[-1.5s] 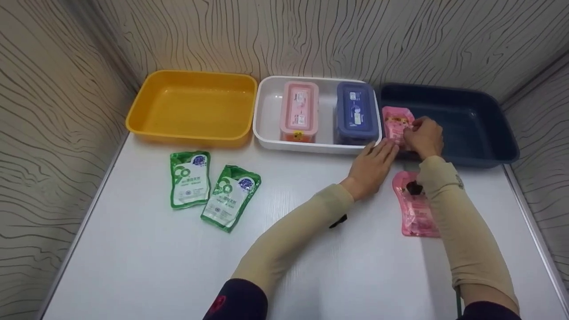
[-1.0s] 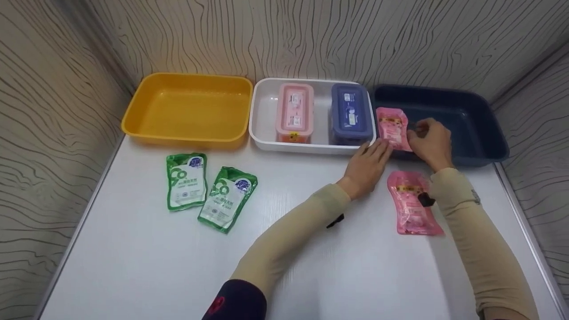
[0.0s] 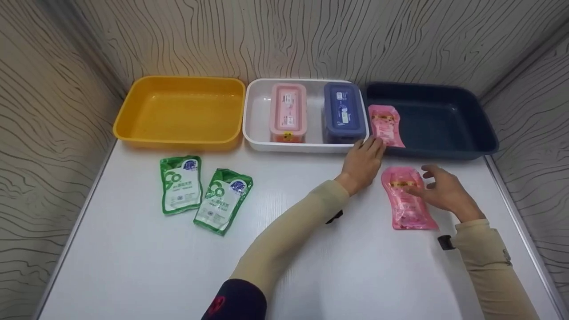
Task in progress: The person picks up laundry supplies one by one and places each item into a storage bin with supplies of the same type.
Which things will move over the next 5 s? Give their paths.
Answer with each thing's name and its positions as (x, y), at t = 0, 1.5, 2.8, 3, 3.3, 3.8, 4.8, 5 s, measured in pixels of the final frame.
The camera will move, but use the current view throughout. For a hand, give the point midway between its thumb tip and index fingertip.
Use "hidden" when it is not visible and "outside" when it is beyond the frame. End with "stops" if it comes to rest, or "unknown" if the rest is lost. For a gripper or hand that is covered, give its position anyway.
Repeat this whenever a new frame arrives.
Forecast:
pink detergent pouch: (407, 198) (411, 196) (429, 169) (434, 160) (437, 149) (443, 132) (445, 119) (444, 118)
right hand: (419, 186) (429, 203) (447, 180) (449, 173) (452, 163) (459, 148) (463, 134) (461, 134)

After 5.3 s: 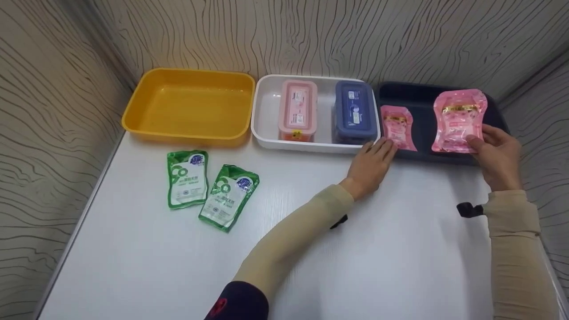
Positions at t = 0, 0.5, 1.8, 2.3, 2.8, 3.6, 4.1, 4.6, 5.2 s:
pink detergent pouch: (460, 122) (456, 121) (444, 123) (443, 123) (443, 124) (438, 127) (436, 127) (433, 128) (431, 130)
right hand: (477, 139) (473, 138) (465, 137) (465, 137) (465, 138) (462, 138) (459, 140) (456, 143) (453, 147)

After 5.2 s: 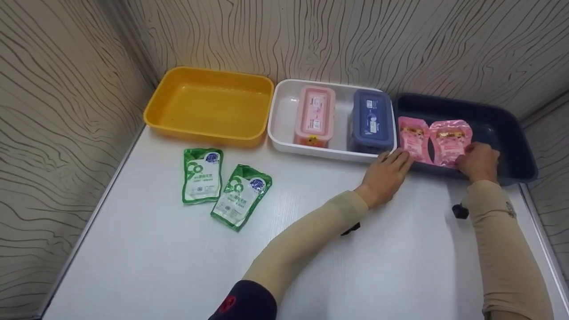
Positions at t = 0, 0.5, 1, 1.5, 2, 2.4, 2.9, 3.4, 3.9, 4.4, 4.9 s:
left hand: (412, 177) (413, 177) (413, 177) (413, 177) (412, 178) (410, 180) (388, 185) (368, 183) (335, 175) (296, 169) (267, 176)

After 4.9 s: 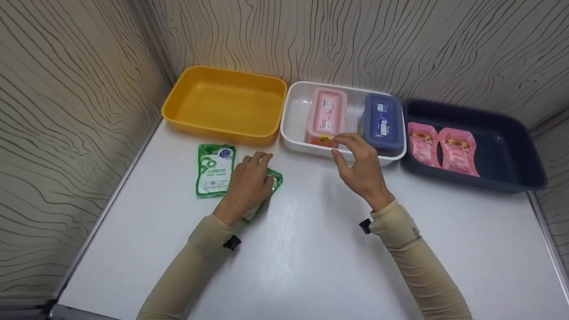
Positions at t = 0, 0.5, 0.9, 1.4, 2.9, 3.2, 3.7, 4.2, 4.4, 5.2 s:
green and white detergent pouch: (266, 189) (266, 189) (266, 189) (266, 189) (261, 189) (258, 193) (256, 196) (248, 179) (242, 170) (234, 137)
left hand: (279, 173) (265, 183) (258, 189) (258, 193) (259, 195) (254, 198) (247, 195) (237, 181) (231, 173) (224, 147)
right hand: (339, 153) (311, 157) (295, 158) (285, 154) (268, 147) stops

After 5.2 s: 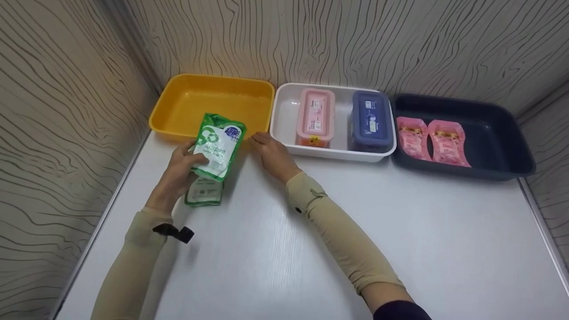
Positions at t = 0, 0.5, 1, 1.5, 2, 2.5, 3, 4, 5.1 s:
green and white detergent pouch: (218, 148) (220, 128) (230, 116) (228, 107) (233, 105) (238, 106) (243, 109) (250, 117) (248, 119)
left hand: (214, 155) (219, 138) (225, 124) (221, 114) (225, 111) (232, 112) (239, 114) (247, 124) (245, 134)

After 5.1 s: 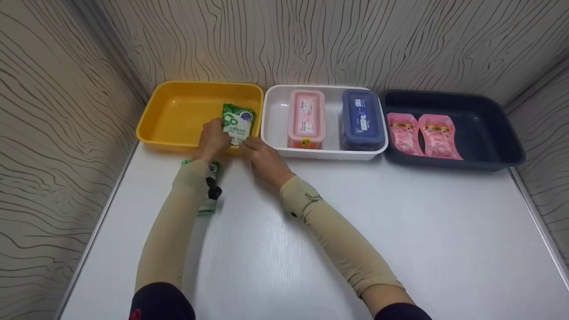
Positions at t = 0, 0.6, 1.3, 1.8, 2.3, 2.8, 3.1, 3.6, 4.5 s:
green and white detergent pouch: (212, 188) (212, 188) (212, 188) (212, 188) (212, 188) (212, 188) (197, 192) (198, 189) (200, 187)
left hand: (236, 139) (240, 144) (233, 140) (220, 154) (206, 178) (200, 193) (201, 197) (201, 196) (201, 190)

